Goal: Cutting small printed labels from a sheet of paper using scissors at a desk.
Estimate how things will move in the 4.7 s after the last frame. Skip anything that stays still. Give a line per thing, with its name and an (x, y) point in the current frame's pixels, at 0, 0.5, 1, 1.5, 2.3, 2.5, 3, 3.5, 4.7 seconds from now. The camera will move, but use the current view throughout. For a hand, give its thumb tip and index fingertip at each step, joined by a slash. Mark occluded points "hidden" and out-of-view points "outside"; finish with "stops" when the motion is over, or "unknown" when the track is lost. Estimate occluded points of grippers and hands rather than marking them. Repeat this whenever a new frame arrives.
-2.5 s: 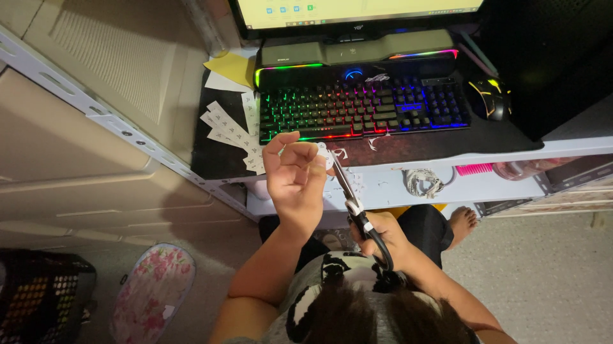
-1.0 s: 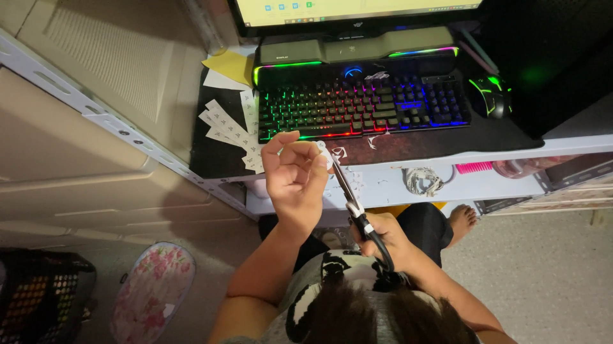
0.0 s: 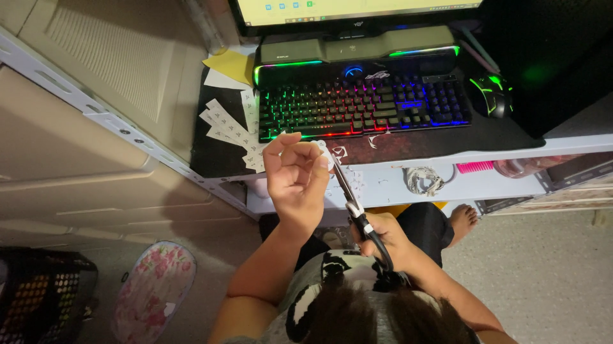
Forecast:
left hand: (325, 158)/(297, 136) (326, 158)/(298, 135) (333, 161)/(307, 135) (332, 163)/(306, 137) (333, 164)/(310, 138) (333, 163)/(310, 138) (329, 164)/(306, 138) (331, 166)/(308, 138) (326, 164)/(301, 136)

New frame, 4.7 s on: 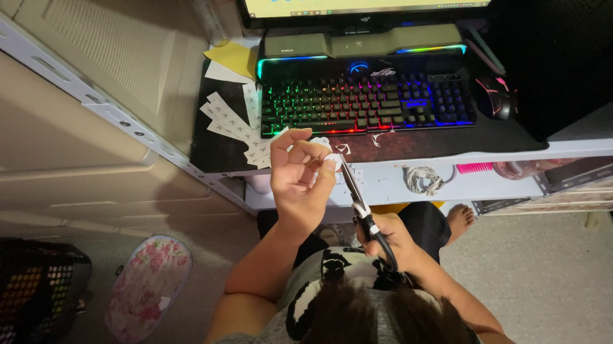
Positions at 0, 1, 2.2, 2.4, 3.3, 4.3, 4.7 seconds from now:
black-handled scissors: (363, 212) (362, 213) (350, 205) (342, 207) (361, 202) (357, 206) (345, 210)
white strip of printed labels: hidden hidden hidden (275, 142) (323, 171) (293, 175) (261, 139)
left hand: (331, 162)/(307, 133) (330, 162)/(306, 130) (276, 145)/(262, 136) (278, 147)/(262, 142) (322, 175)/(340, 147) (303, 174)/(313, 140) (268, 149)/(263, 122)
right hand: (366, 251)/(369, 248) (363, 250)/(368, 248) (347, 229)/(353, 237) (339, 228)/(348, 233) (364, 238)/(361, 233) (360, 238)/(367, 233) (346, 232)/(352, 232)

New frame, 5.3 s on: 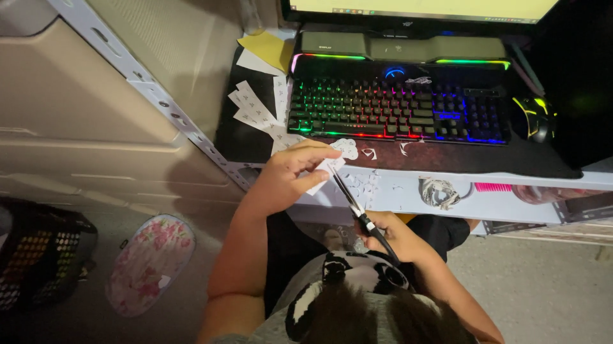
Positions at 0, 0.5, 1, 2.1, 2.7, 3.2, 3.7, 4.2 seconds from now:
black-handled scissors: (360, 214) (365, 214) (366, 206) (382, 213) stops
white strip of printed labels: (323, 175) (327, 181) (267, 123) hidden hidden hidden hidden hidden
left hand: (329, 175)/(339, 156) (329, 182)/(345, 161) (279, 123)/(273, 106) (374, 178)/(364, 155) stops
right hand: (363, 244)/(364, 241) (365, 243)/(373, 243) (362, 230)/(368, 233) (388, 259)/(359, 241) stops

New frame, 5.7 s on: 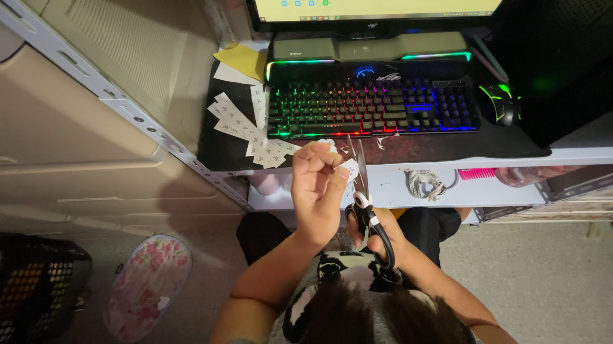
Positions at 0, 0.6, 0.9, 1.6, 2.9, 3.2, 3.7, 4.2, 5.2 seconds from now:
small white printed label: (348, 170) (346, 168) (346, 169) (344, 169) (343, 167) (343, 166) (344, 161) stops
left hand: (343, 170)/(326, 148) (342, 168)/(322, 145) (342, 166)/(321, 144) (340, 167)/(319, 143) (339, 161)/(320, 137) (339, 158)/(318, 136) (341, 161)/(316, 135) (346, 172)/(324, 141) (341, 167)/(322, 143)
right hand: (376, 249)/(355, 240) (376, 248)/(356, 243) (376, 250)/(358, 242) (373, 251)/(362, 245) (372, 252)/(366, 249) stops

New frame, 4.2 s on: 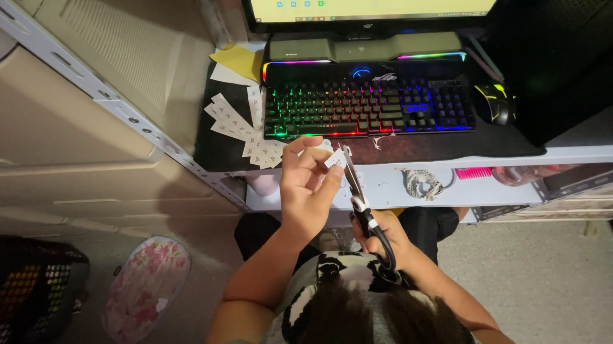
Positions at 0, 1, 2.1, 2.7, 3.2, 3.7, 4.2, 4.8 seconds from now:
left hand: (341, 172)/(319, 142) (336, 167)/(317, 143) (330, 166)/(312, 143) (328, 162)/(310, 141) (327, 161)/(309, 139) (326, 159)/(309, 138) (326, 159)/(307, 137) (335, 164)/(315, 140)

